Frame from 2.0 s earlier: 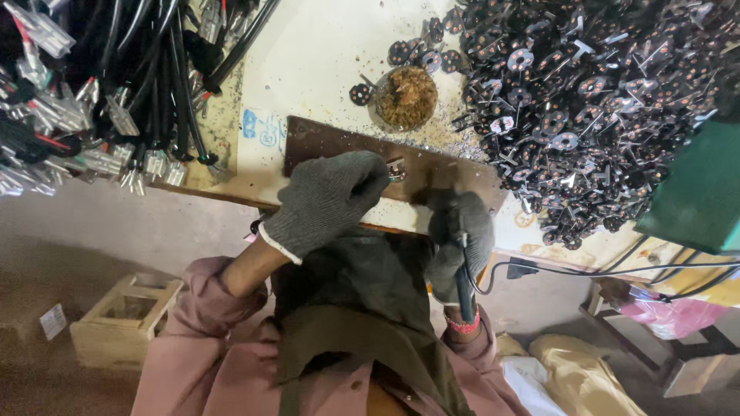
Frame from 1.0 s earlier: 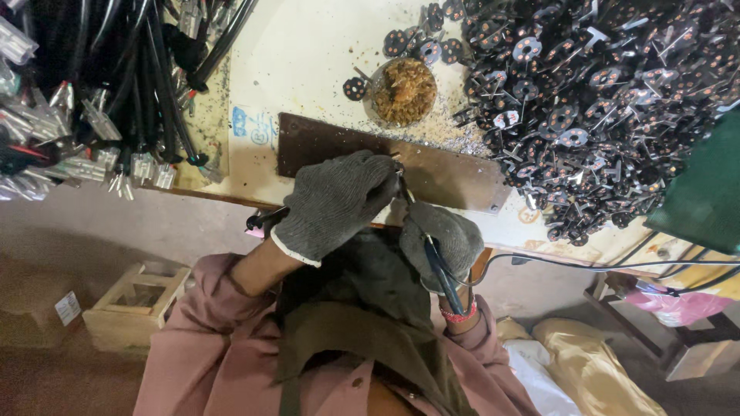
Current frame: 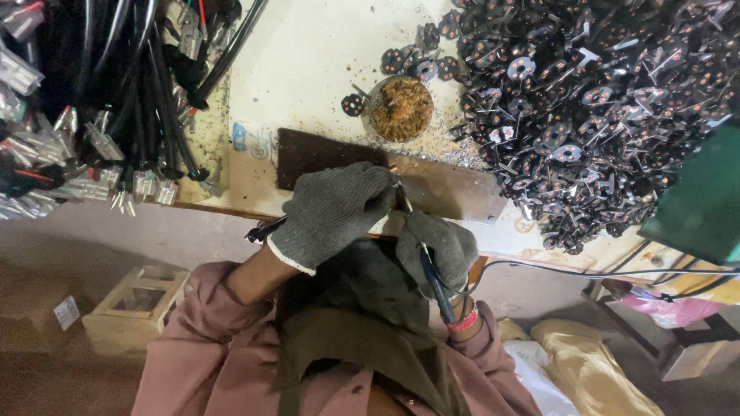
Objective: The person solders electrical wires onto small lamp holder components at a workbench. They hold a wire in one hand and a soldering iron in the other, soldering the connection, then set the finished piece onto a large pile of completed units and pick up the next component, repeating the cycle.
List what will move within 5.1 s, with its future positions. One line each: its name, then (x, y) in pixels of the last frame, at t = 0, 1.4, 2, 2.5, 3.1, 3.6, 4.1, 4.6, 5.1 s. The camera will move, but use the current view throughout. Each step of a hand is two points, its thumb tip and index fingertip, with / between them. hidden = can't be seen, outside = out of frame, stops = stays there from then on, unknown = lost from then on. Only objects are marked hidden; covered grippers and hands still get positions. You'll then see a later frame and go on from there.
soldering iron with blue handle: hidden (488, 298) (443, 220) (417, 238) (449, 229) (446, 225) (453, 225) (459, 236) (428, 235)
black cable with red and green wires: (276, 224) (273, 220) (273, 220) (272, 229) (385, 193) (383, 195) (392, 199) (373, 97) (384, 228)
small black lamp holder disc: (393, 178) (391, 185) (391, 191) (387, 182) (394, 170) (381, 165) (388, 172) (357, 60) (388, 196)
left hand: (388, 193)/(382, 188) (386, 192)/(378, 190) (393, 203)/(376, 189) (376, 192)/(371, 186) (380, 204)/(379, 197) (374, 208)/(374, 197) (385, 211)/(386, 203) (376, 102)/(369, 97) (379, 231)/(378, 220)

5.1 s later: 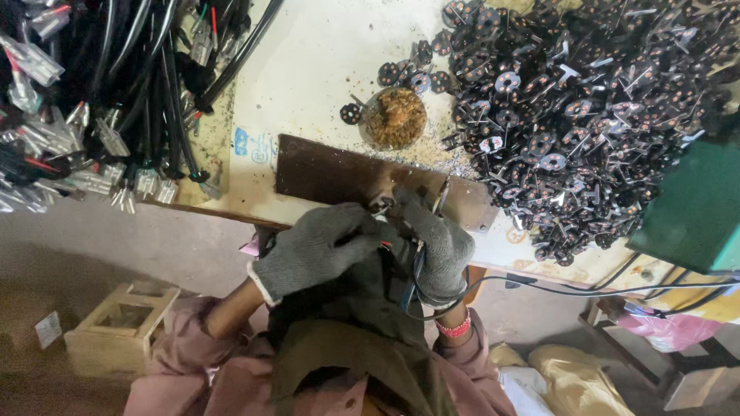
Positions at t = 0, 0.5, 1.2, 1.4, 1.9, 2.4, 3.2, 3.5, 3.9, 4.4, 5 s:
soldering iron with blue handle: (422, 245) (426, 245) (427, 240) (453, 268) (418, 275) (427, 265) (426, 272) (418, 270) (421, 267) (426, 276) (459, 282)
black cable with red and green wires: (379, 237) (384, 206) (276, 232) (275, 232) (278, 237) (275, 234) (277, 235) (278, 237) (277, 236) (277, 237) (249, 232)
small black lamp holder disc: (383, 206) (390, 199) (392, 197) (390, 198) (390, 200) (391, 198) (391, 200) (391, 202) (392, 200) (392, 208) (359, 192)
left hand: (374, 240)/(373, 228) (376, 211)/(374, 198) (382, 210)/(377, 198) (382, 206)/(378, 195) (382, 218)/(380, 200) (386, 210)/(384, 199) (387, 213)/(384, 202) (388, 211)/(380, 206) (387, 213)/(379, 204) (383, 224)/(382, 207) (355, 195)/(351, 192)
right hand: (390, 224)/(411, 208) (397, 218)/(416, 203) (390, 214)/(417, 197) (418, 237)/(424, 216) (397, 256)/(413, 244) (404, 247)/(416, 240) (408, 246)/(413, 241) (400, 244)/(410, 241) (398, 248)/(413, 241) (404, 244)/(412, 243) (440, 241)/(452, 229)

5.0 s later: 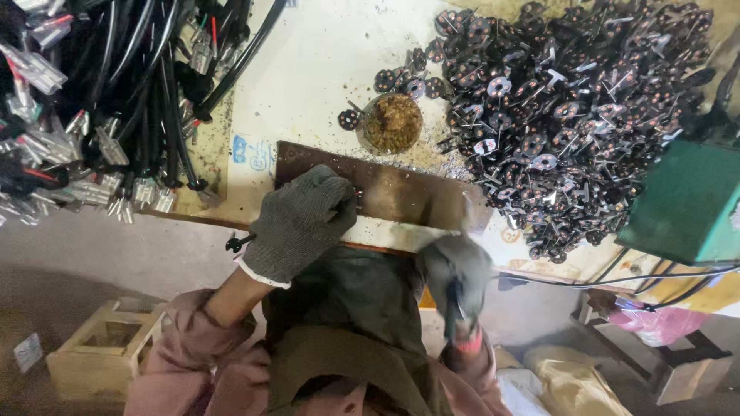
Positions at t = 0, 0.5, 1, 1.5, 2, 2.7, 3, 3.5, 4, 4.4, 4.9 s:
soldering iron with blue handle: (458, 283) (446, 252) (446, 236) (408, 249) (461, 273) (453, 242) (447, 263) (452, 235) (494, 238) (464, 267) (441, 244)
black cable with red and green wires: (249, 239) (253, 238) (254, 237) (253, 237) (280, 243) (329, 231) (341, 233) (360, 236) (379, 240) hidden hidden
black cable with red and green wires: hidden hidden hidden hidden hidden hidden hidden (226, 45) (367, 243) (367, 236) (371, 234)
small black lamp holder disc: (357, 196) (365, 194) (365, 190) (365, 190) (393, 207) (376, 228) hidden hidden hidden hidden hidden
left hand: (353, 200)/(350, 197) (357, 204)/(357, 200) (360, 197)/(354, 193) (359, 198)/(357, 195) (387, 213)/(381, 201) (327, 242)/(336, 218) (644, 180)/outside (218, 114)/(211, 113) (326, 269)/(328, 245) (365, 240)/(364, 235) (364, 243)/(365, 229)
right hand: (437, 243)/(449, 231) (432, 208)/(432, 209) (420, 195)/(442, 181) (402, 226)/(403, 205) (444, 241)/(437, 235) (429, 214)/(455, 206) (433, 218)/(452, 206) (429, 206)/(445, 199) (461, 212)/(452, 196) (424, 250)/(442, 244) (391, 238)/(426, 217)

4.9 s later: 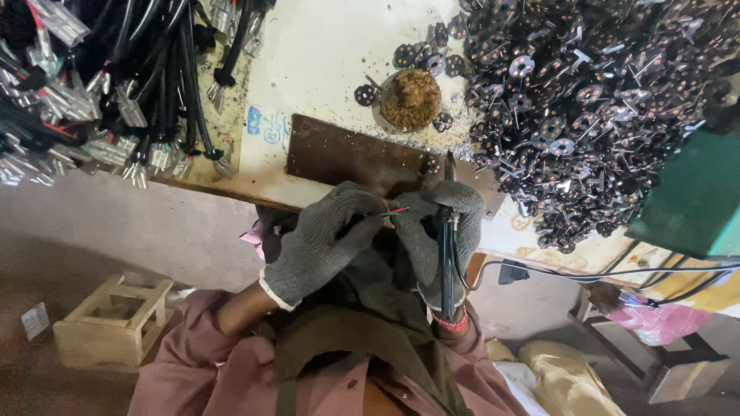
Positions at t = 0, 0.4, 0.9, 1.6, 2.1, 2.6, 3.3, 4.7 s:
soldering iron with blue handle: (449, 229) (452, 240) (446, 235) (433, 240) (447, 239) (455, 229) (451, 226) (427, 254)
black cable with red and green wires: (379, 215) (385, 224) (380, 214) (378, 211) (385, 220) (395, 217) (376, 134) (279, 215)
small black lamp holder disc: (429, 163) (429, 163) (429, 163) (429, 163) (429, 163) (429, 163) (416, 180) (398, 175)
left hand: (372, 224)/(374, 210) (379, 237)/(381, 215) (372, 219)/(371, 206) (370, 215)/(374, 205) (377, 229)/(379, 221) (389, 224)/(392, 214) (374, 137)/(366, 122) (394, 197)/(385, 190)
right hand: (399, 221)/(435, 200) (401, 228)/(448, 212) (394, 225)/(440, 194) (385, 232)/(421, 209) (395, 231)/(437, 202) (412, 220)/(450, 198) (399, 205)/(449, 189) (404, 234)/(419, 223)

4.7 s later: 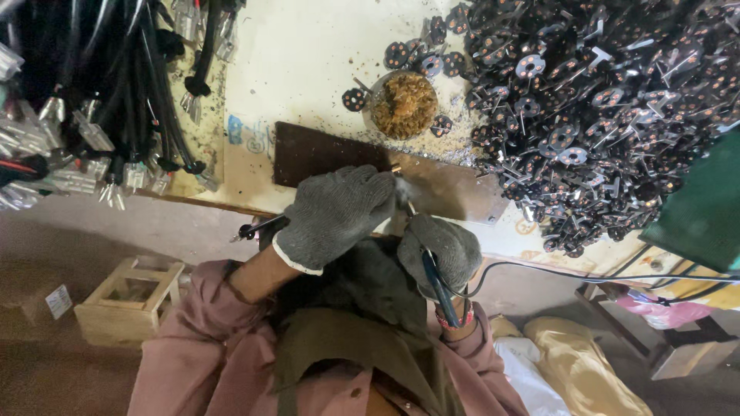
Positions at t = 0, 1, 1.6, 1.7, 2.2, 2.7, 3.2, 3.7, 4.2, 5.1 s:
soldering iron with blue handle: (428, 257) (434, 251) (434, 247) (435, 249) (431, 255) (500, 294) (468, 264) (440, 246) (443, 250) (447, 254)
black cable with red and green wires: (273, 221) (275, 219) (275, 221) (275, 221) (276, 222) (262, 221) (269, 220) (274, 225) (279, 228) (384, 212)
small black lamp holder disc: (395, 179) (397, 176) (396, 176) (396, 176) (395, 179) (381, 187) (391, 188) (388, 183) (392, 180) (393, 207)
left hand: (392, 198)/(383, 192) (392, 196)/(386, 187) (390, 193)/(386, 186) (391, 192)/(386, 188) (390, 198)/(379, 196) (377, 199)/(379, 188) (383, 196)/(379, 193) (386, 192)/(371, 185) (390, 195)/(379, 186) (379, 226)/(383, 221)
right hand: (404, 235)/(419, 225) (411, 232)/(422, 221) (410, 233)/(423, 222) (410, 234)/(423, 223) (408, 244)/(421, 229) (465, 269)/(473, 255) (445, 237)/(437, 258) (417, 204)/(437, 203) (396, 225)/(432, 216) (402, 226)/(412, 214)

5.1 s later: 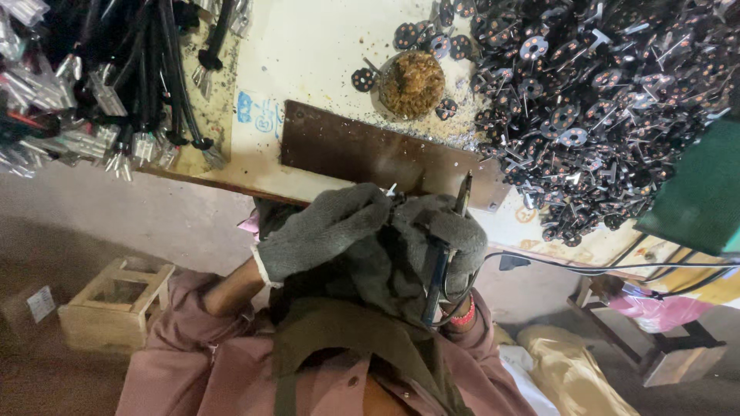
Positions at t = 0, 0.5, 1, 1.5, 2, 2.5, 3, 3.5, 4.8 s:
soldering iron with blue handle: (446, 245) (462, 232) (469, 249) (454, 231) (433, 216) (430, 219) (433, 218) (430, 251) (435, 248)
black cable with red and green wires: (385, 201) (390, 205) (380, 167) (361, 105) (391, 175) (395, 202) (269, 207) stops
small black lamp holder disc: (394, 196) (391, 174) (371, 137) (353, 82) (400, 173) (402, 178) (398, 174) (395, 175) (395, 180)
left hand: (381, 214)/(384, 209) (385, 215)/(385, 209) (380, 176)/(375, 163) (364, 126)/(359, 122) (382, 191)/(375, 181) (385, 207)/(385, 194) (385, 184)/(379, 173) (384, 186)/(374, 180) (386, 196)/(387, 180)
right hand: (402, 218)/(412, 204) (407, 217)/(446, 198) (424, 208)/(469, 212) (420, 195)/(451, 198) (400, 189)/(427, 176) (394, 199)/(427, 177) (392, 193)/(422, 175) (412, 228)/(420, 219) (413, 230)/(425, 220)

